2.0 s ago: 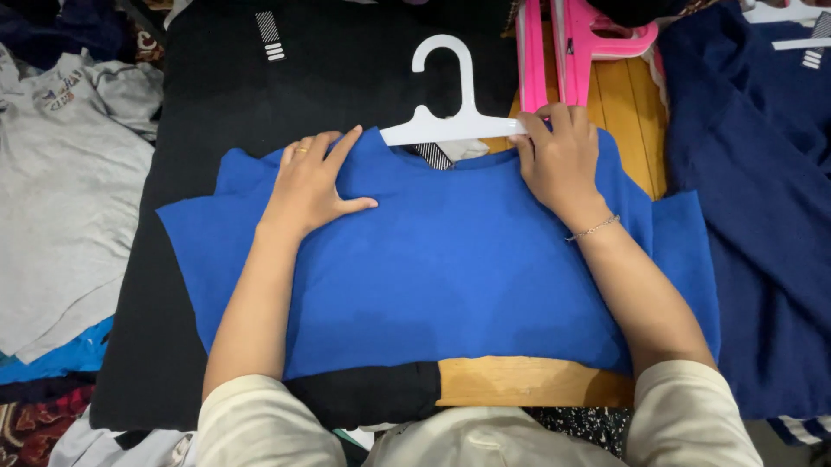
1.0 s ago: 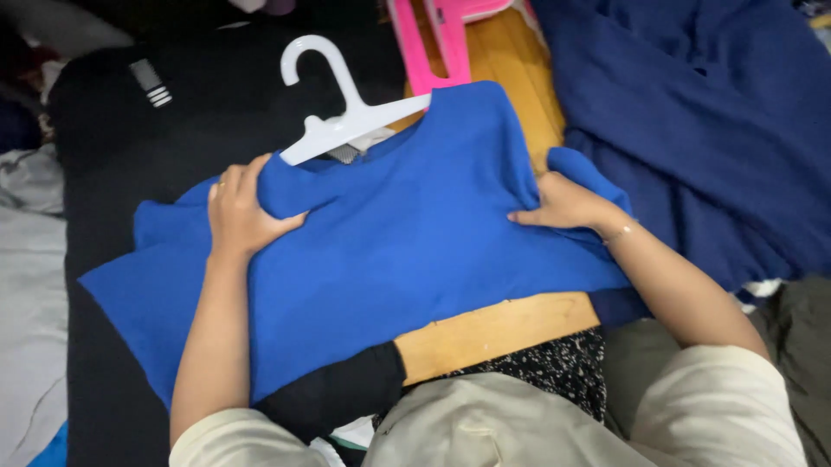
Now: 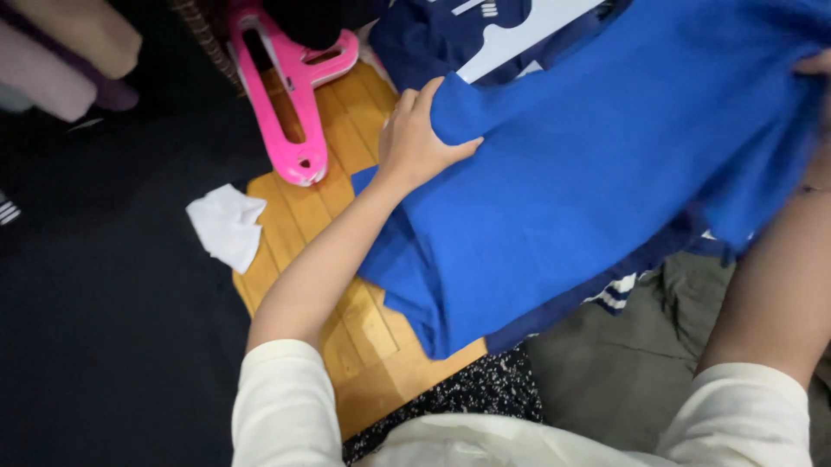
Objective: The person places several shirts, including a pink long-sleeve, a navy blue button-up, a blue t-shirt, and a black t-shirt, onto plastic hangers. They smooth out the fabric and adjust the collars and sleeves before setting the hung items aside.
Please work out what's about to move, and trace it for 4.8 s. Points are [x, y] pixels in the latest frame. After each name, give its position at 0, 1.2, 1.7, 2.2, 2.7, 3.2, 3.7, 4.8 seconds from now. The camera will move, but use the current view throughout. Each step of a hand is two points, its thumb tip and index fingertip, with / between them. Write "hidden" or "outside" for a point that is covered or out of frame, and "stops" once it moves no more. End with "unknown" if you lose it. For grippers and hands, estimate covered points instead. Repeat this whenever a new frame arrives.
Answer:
royal blue t-shirt: [584, 169] [514, 69] [498, 92] [494, 84] [498, 71] [491, 79] [511, 63] [526, 150]
white plastic hanger: [539, 23] outside outside stops
left hand: [478, 140]/[443, 80] outside [444, 28]/outside [490, 167]/[434, 161] [409, 128]/[410, 100] [488, 170]/[491, 142] [450, 107]/[469, 86] [590, 308]/[597, 300]
right hand: [806, 83]/[808, 72] [624, 52]/[643, 24] [645, 63]/[641, 69] [646, 62]/[648, 65] [628, 89]/[641, 71] [618, 89]/[612, 86] [744, 70]/[746, 45] [804, 221]/[794, 194]

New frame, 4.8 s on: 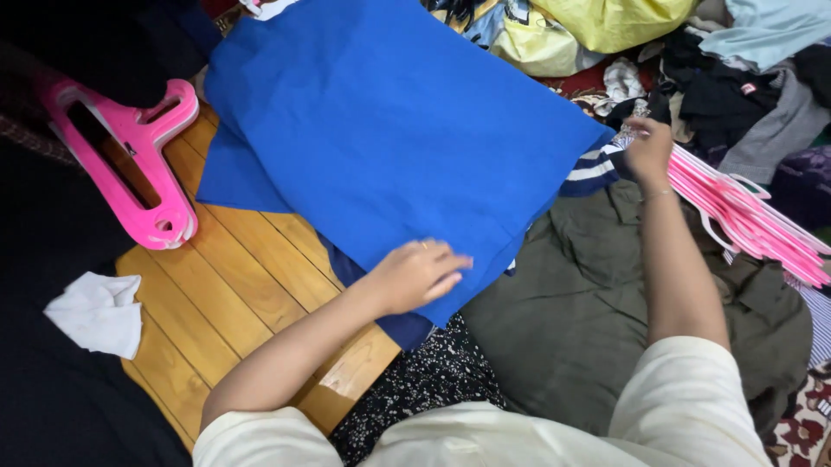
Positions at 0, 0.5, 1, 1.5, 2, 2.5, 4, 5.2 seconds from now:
royal blue t-shirt: [396, 143] [398, 142] [428, 141] [426, 136] [415, 119] stops
black t-shirt with striped label: [58, 396] [58, 396] [58, 396] [58, 396] [58, 396] [58, 396] [58, 396] outside
left hand: [460, 275]/[469, 265] [445, 266]/[461, 262] [243, 190]/[209, 175] [155, 145]/[117, 106] [239, 119]/[220, 91] [126, 258]/[132, 242] outside outside
right hand: [639, 140]/[624, 120] [429, 150]/[420, 134] [341, 166]/[330, 150] [339, 168]/[329, 152] [366, 120]/[358, 107] [197, 225]/[176, 220] [70, 313]/[70, 308] [59, 358]/[17, 346]

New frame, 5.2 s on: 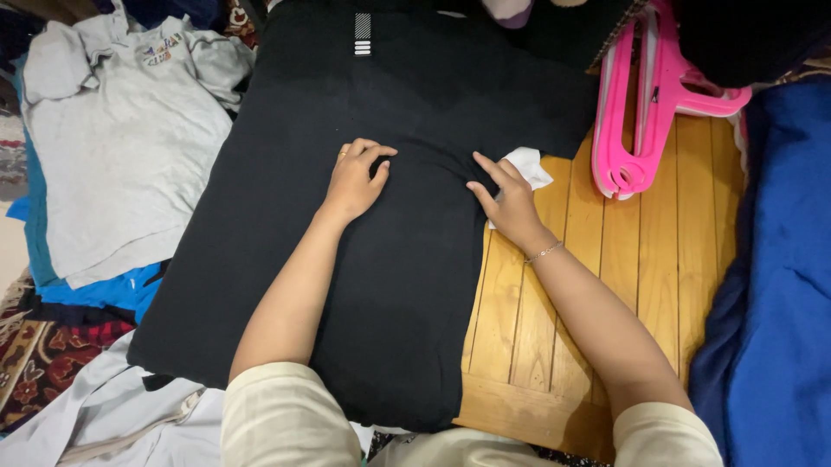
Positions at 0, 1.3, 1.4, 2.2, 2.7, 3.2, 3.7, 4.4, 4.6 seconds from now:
black t-shirt with striped label: [357, 221] [353, 223] [355, 224] [359, 234] [365, 247] [366, 247] [372, 243] [415, 253] [449, 251]
left hand: [384, 164]/[393, 155] [374, 147]/[379, 115] [378, 159]/[382, 140] [378, 161]/[382, 160] [423, 196]/[424, 196] [418, 188]/[417, 189] [356, 199]/[354, 178] [389, 197]/[383, 183] [410, 201]/[402, 188]
right hand: [474, 183]/[476, 154] [509, 176]/[505, 172] [501, 181]/[499, 176] [463, 196]/[466, 172] [458, 198]/[460, 173] [454, 223]/[477, 203] [508, 249]/[531, 228] [620, 278]/[638, 256] [641, 255]/[660, 251]

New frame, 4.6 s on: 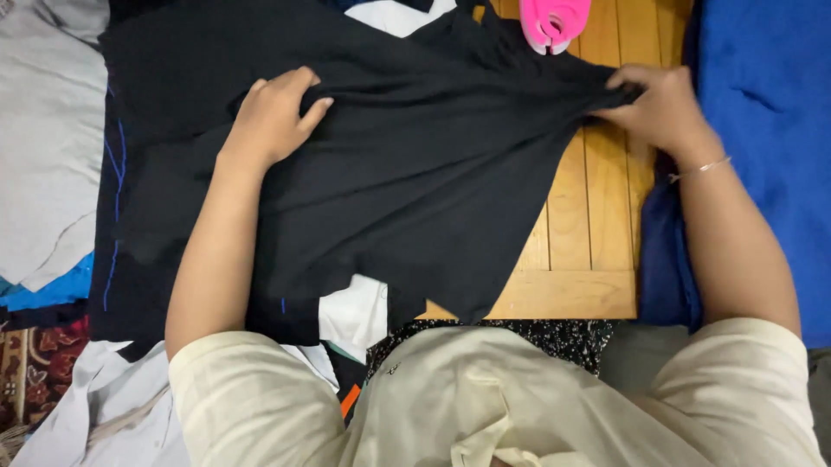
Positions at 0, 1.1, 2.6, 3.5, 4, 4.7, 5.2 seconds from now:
black t-shirt with striped label: [383, 149] [444, 153] [435, 147] [434, 147] [446, 138] [469, 128] [472, 112]
left hand: [326, 101]/[314, 89] [347, 124]/[340, 94] [260, 74]/[253, 41] [256, 64]/[260, 60] [251, 50]/[253, 53] [259, 54]/[265, 56] [229, 57]/[231, 54]
right hand: [586, 106]/[604, 97] [728, 56]/[729, 51] [747, 33]/[757, 26] [734, 33]/[730, 48] [801, 16]/[769, 14] outside/[777, 47] unknown

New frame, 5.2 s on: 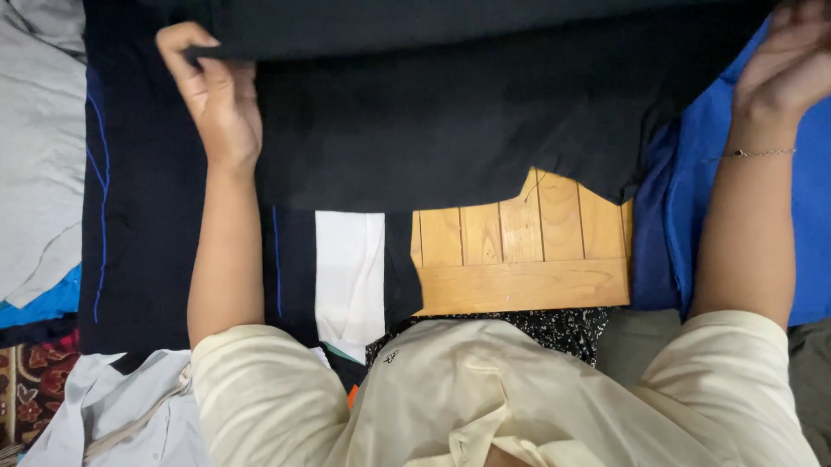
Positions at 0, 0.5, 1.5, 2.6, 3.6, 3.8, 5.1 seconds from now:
black t-shirt with striped label: [461, 104] [458, 111] [482, 163] [489, 151] [484, 166] stops
pink plastic hanger: [538, 3] [538, 3] [538, 3] [538, 3] outside outside outside
left hand: [208, 55]/[210, 52] [185, 64]/[198, 62] [403, 39]/[403, 29] [365, 37]/outside [431, 82]/[440, 62] [430, 82]/[439, 64] [397, 71]/[409, 48]

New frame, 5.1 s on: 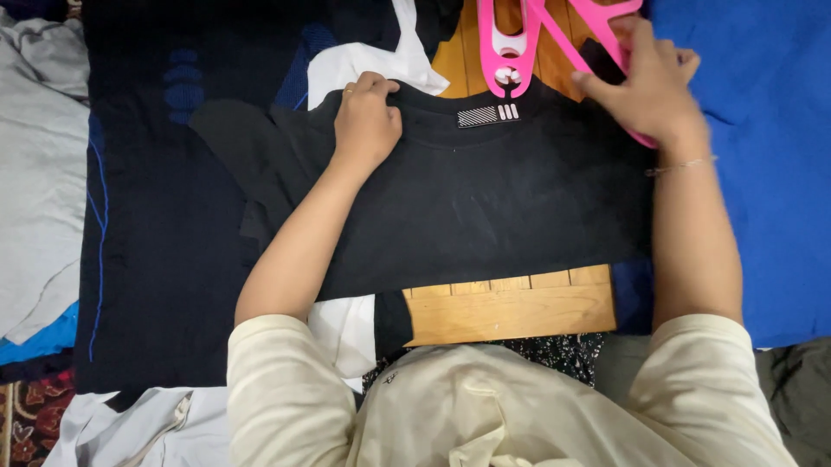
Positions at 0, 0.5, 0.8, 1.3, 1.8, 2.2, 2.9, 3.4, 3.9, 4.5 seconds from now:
pink plastic hanger: [600, 39] [623, 37] [602, 73] [516, 87] [469, 104] [459, 105] [446, 117] [436, 111] [432, 95] [429, 94]
left hand: [383, 109]/[394, 88] [381, 110]/[394, 81] [381, 106]/[397, 71] [395, 112]/[412, 69] [397, 102]/[409, 55] [403, 97]/[413, 51] [410, 103]/[424, 55] [402, 88]/[420, 52] [396, 95]/[374, 71] [397, 93]/[371, 75]
right hand: [578, 78]/[615, 29] [688, 126]/[718, 24] [672, 136]/[668, 41] [577, 150]/[565, 63] [523, 165]/[507, 89] [512, 167]/[493, 104] [495, 178]/[482, 105] [476, 170]/[474, 113] [463, 164]/[472, 143] [474, 170]/[466, 157]

